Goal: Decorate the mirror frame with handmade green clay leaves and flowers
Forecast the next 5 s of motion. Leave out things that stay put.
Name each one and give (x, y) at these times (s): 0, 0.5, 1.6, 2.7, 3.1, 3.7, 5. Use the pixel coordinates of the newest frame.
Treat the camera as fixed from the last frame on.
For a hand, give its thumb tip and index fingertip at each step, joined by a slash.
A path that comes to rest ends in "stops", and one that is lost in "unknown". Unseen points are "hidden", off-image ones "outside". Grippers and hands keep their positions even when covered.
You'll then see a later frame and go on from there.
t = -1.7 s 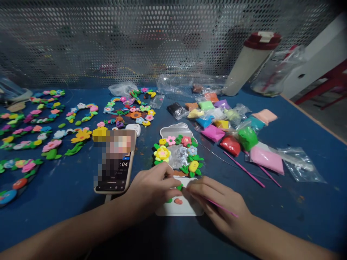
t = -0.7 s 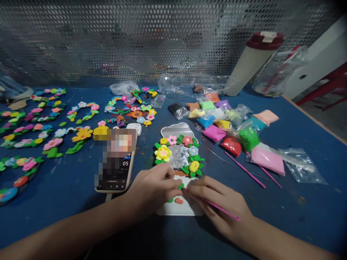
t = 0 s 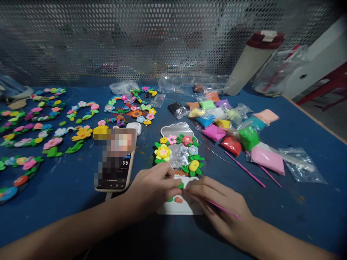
pink plastic clay knife: (219, 207) (214, 208) (224, 181) stops
green clay leaf: (182, 186) (181, 185) (183, 185) (165, 132) stops
left hand: (178, 188)/(176, 186) (180, 186)/(176, 186) (174, 192)/(183, 183) (164, 172)/(170, 173) (164, 174)/(169, 175) (165, 174)/(168, 177) (168, 174)/(176, 165)
right hand: (199, 198)/(185, 198) (196, 200)/(182, 199) (185, 189)/(178, 183) (166, 130)/(163, 133) (166, 132)/(162, 134) (167, 133)/(162, 135) (167, 125)/(162, 131)

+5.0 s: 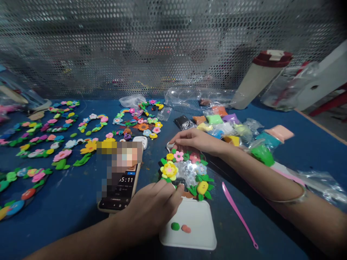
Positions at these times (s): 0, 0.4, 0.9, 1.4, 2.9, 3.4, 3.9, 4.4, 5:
left hand: (176, 197)/(183, 187) (181, 201)/(184, 187) (181, 200)/(183, 184) (178, 195)/(183, 184) (185, 232)/(173, 234) (182, 228)/(171, 233) (186, 258)/(193, 249) (187, 252)/(202, 236) (212, 216)/(218, 229)
right hand: (175, 142)/(170, 148) (176, 141)/(173, 147) (176, 142)/(171, 147) (176, 143)/(173, 149) (201, 237)/(192, 236) (199, 238)/(188, 238) (198, 238)/(187, 236) (208, 232)/(196, 231) (224, 219)/(214, 221)

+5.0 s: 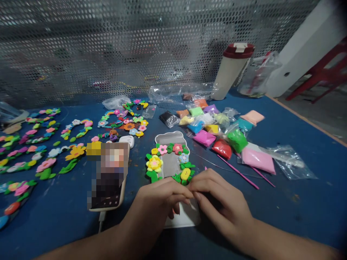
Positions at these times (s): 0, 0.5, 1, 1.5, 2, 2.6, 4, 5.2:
green clay leaf: hidden hidden (174, 186) (177, 191) (179, 191) (181, 191) (182, 199) (189, 198)
left hand: (187, 194)/(193, 204) (183, 194)/(183, 213) (180, 188)/(184, 198) (184, 193)/(194, 187) (188, 198)/(195, 200) (182, 193)/(184, 194) (185, 200)/(185, 205) (189, 203)/(185, 210)
right hand: (198, 195)/(189, 198) (197, 194)/(189, 197) (196, 187)/(189, 190) (196, 187)/(190, 191) (196, 187)/(189, 189) (196, 184)/(189, 188) (196, 185)/(189, 189) (193, 205)/(183, 196)

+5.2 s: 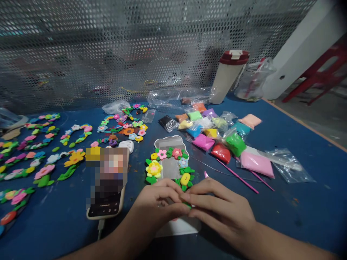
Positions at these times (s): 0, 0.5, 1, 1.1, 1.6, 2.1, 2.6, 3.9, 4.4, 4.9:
green clay leaf: (189, 205) (189, 204) (189, 203) (189, 201) (187, 198) (184, 200) (184, 199) (189, 207) (186, 207) (183, 205)
left hand: (189, 210)/(185, 218) (192, 204)/(184, 219) (189, 204)/(185, 211) (189, 202)/(184, 210) (182, 202)/(183, 206) (194, 209)/(182, 197) (188, 201)/(184, 192) (178, 194)/(174, 195) (172, 191)/(176, 193) (173, 190)/(172, 193)
right hand: (193, 212)/(183, 203) (196, 216)/(184, 210) (197, 209)/(188, 203) (196, 209)/(185, 196) (188, 199)/(189, 204) (188, 195)/(190, 206) (186, 195)/(188, 204) (191, 205)/(191, 211) (192, 194)/(187, 196) (186, 211)/(187, 209)

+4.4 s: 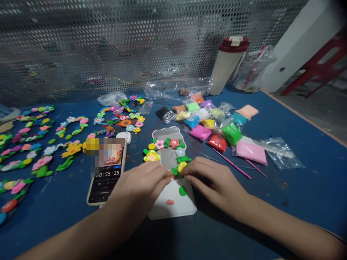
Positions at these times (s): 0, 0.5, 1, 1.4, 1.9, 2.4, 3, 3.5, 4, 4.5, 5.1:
pink plastic clay knife: (205, 168) (205, 168) (205, 168) (205, 168) (205, 168) (205, 168) (204, 176) (201, 178) (183, 187) stops
left hand: (169, 177)/(172, 179) (169, 175)/(169, 179) (171, 194)/(169, 187) (175, 192)/(169, 193) (169, 191)/(169, 195) (171, 194)/(166, 196) (175, 194)/(171, 193) (174, 195)/(174, 185) (168, 189)/(161, 187) (167, 189)/(163, 182) (171, 187)/(163, 187)
right hand: (188, 179)/(183, 182) (182, 195)/(183, 194) (184, 193)/(176, 190) (185, 193)/(177, 193) (184, 193)/(175, 191) (195, 184)/(185, 185) (222, 176)/(214, 180) (208, 177)/(211, 184) (190, 187)/(190, 195) (189, 186)/(187, 189) (188, 186)/(187, 190)

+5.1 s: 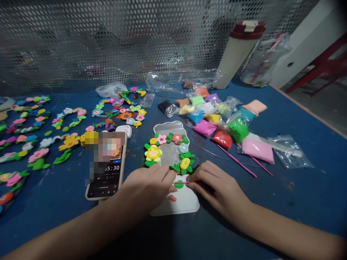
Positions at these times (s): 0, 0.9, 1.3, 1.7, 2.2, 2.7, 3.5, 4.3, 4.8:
pink plastic clay knife: (184, 183) (183, 185) (187, 180) (190, 175) (189, 191) (179, 198) (192, 179) (189, 182) (185, 182)
left hand: (174, 184)/(165, 184) (177, 186)/(167, 190) (174, 185)/(168, 189) (173, 190)/(169, 184) (164, 180)/(166, 175) (163, 174)/(160, 178) (169, 189)/(177, 183) (175, 190)/(174, 183) (175, 187)/(179, 181)
right hand: (191, 183)/(190, 187) (199, 185)/(192, 191) (196, 179)/(190, 186) (201, 173)/(200, 180) (189, 191)/(182, 184) (182, 191)/(178, 189) (201, 181)/(192, 181) (211, 186)/(195, 183) (208, 190)/(192, 185)

